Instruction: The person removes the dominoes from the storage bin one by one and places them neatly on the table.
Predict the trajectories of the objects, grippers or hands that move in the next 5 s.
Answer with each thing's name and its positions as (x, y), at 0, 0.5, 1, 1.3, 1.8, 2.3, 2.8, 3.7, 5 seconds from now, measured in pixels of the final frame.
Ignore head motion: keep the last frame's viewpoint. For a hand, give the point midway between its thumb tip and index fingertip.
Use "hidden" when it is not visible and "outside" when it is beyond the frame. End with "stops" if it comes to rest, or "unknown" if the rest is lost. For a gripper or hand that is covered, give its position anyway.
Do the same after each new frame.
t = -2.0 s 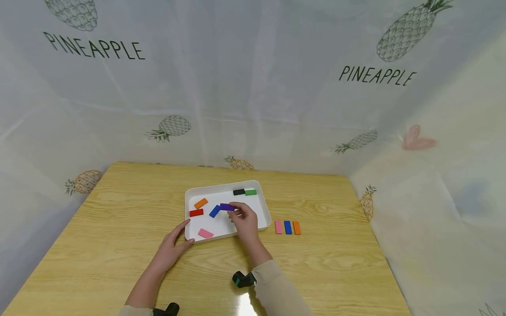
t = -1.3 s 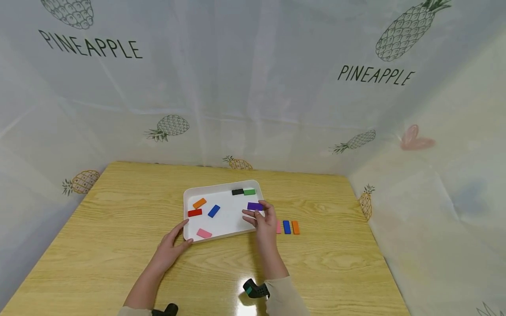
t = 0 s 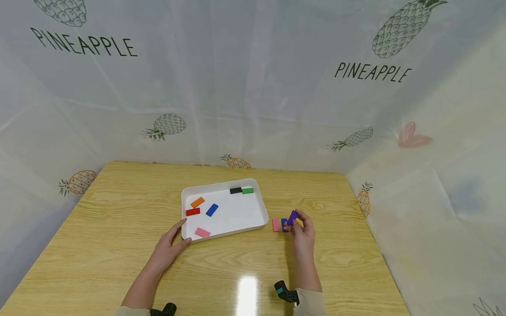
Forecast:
purple domino: (293, 218) (305, 220) (307, 224) (307, 224) (306, 224) (303, 224) stops
right hand: (297, 218) (308, 222) (308, 228) (308, 228) (308, 227) (304, 227) (303, 228) (298, 211) (251, 194)

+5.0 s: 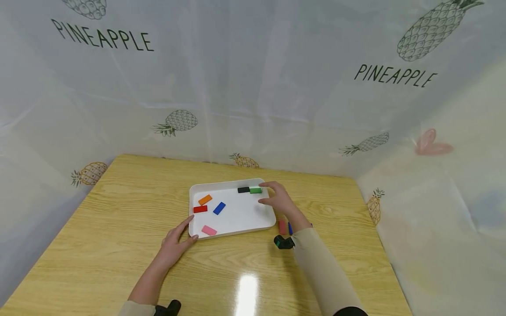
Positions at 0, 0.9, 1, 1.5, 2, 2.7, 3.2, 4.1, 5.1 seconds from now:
green domino: (255, 190) (255, 191) (255, 192) (257, 198) (259, 199) (263, 201) (273, 213) (303, 226) (323, 230)
right hand: (260, 194) (250, 199) (251, 199) (253, 203) (255, 202) (260, 204) (271, 214) (304, 227) (323, 233)

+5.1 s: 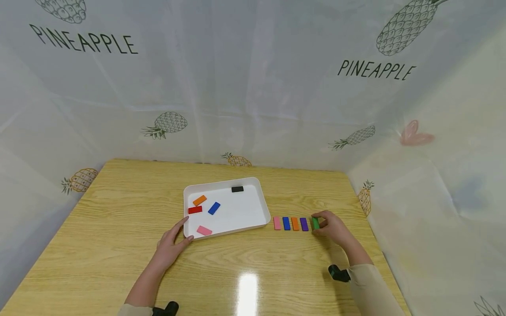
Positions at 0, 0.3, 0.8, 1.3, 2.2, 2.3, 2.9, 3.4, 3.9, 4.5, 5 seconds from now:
black domino: (237, 189) (237, 189) (237, 189) (237, 189) (237, 189) (237, 189) (237, 189) (236, 190) (234, 191) (234, 199) (232, 206)
right hand: (315, 227) (314, 226) (313, 227) (312, 221) (268, 206) (262, 205) (236, 204) (228, 197) (227, 199) (227, 207) (230, 211)

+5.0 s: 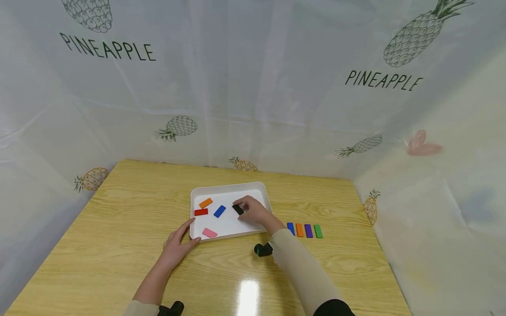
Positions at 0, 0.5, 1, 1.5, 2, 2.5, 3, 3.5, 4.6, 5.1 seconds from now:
black domino: (238, 209) (237, 214) (240, 218) (248, 217) (258, 220) (267, 228) (276, 237) (283, 241) stops
right hand: (236, 214) (235, 219) (239, 224) (247, 224) (259, 226) (267, 235) (275, 242) (282, 246) stops

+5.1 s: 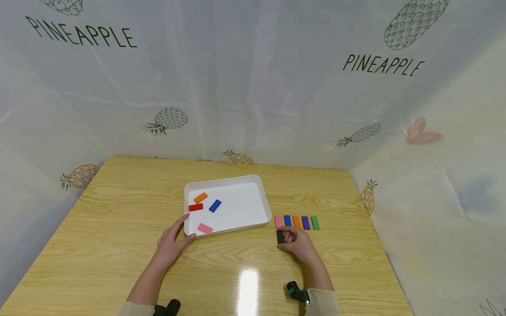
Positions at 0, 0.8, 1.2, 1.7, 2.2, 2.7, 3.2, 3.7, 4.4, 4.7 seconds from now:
right hand: (279, 241) (280, 240) (262, 234) (229, 232) (212, 228) (202, 228) stops

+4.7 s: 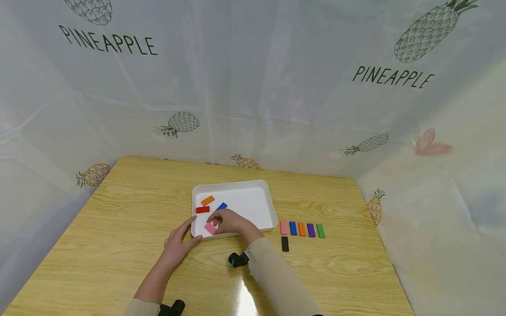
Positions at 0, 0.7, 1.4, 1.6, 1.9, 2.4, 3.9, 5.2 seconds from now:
pink domino: (211, 228) (210, 225) (227, 221) (234, 220) (242, 222) (262, 226) (294, 242) (296, 243)
right hand: (209, 233) (209, 228) (225, 225) (232, 225) (241, 225) (262, 230) (295, 246) (297, 248)

